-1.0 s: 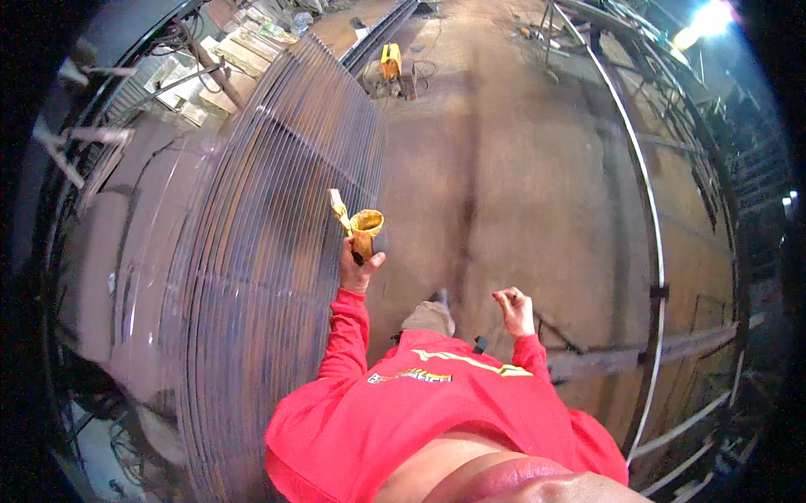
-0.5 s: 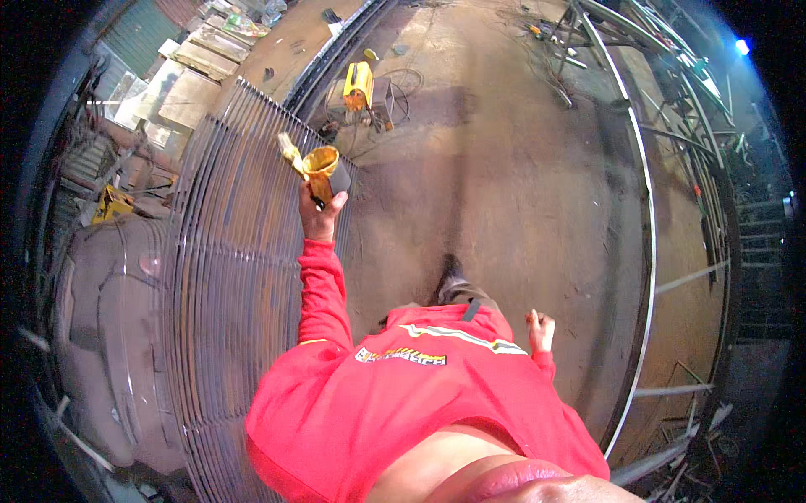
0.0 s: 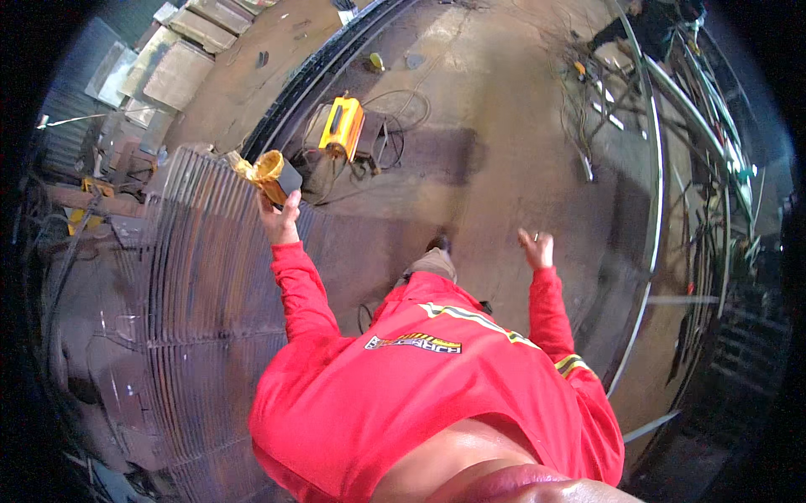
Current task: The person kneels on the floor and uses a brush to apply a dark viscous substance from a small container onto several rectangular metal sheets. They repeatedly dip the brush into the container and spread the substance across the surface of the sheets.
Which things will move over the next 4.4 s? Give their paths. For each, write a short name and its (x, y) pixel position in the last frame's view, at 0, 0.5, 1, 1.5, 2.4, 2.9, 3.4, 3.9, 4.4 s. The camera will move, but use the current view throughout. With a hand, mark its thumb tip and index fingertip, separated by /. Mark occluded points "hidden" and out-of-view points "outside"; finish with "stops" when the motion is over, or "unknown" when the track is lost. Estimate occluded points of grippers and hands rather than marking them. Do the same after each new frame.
small dark container with yellow-stained rim: (276, 176) (325, 39) (340, 60) (358, 65) outside outside (278, 16) (221, 35) (213, 84)
yellow paintbrush: (243, 167) (302, 33) (321, 61) (339, 73) outside outside (266, 20) (205, 42) (207, 100)
yellow-green plastic bottle: (375, 62) (375, 62) (375, 62) (376, 69) outside outside outside (208, 49) (200, 99)
left hand: (296, 193)/(277, 183) (349, 44)/(331, 44) (356, 57)/(337, 62) (365, 58)/(357, 72) outside outside (287, 10)/(279, 17) (224, 29)/(221, 40) (213, 76)/(211, 92)
right hand: (522, 235)/(525, 245) (550, 135)/(557, 142) (401, 45)/(408, 47) (372, 71)/(382, 66) outside outside outside (214, 48)/(206, 50) (205, 98)/(198, 101)

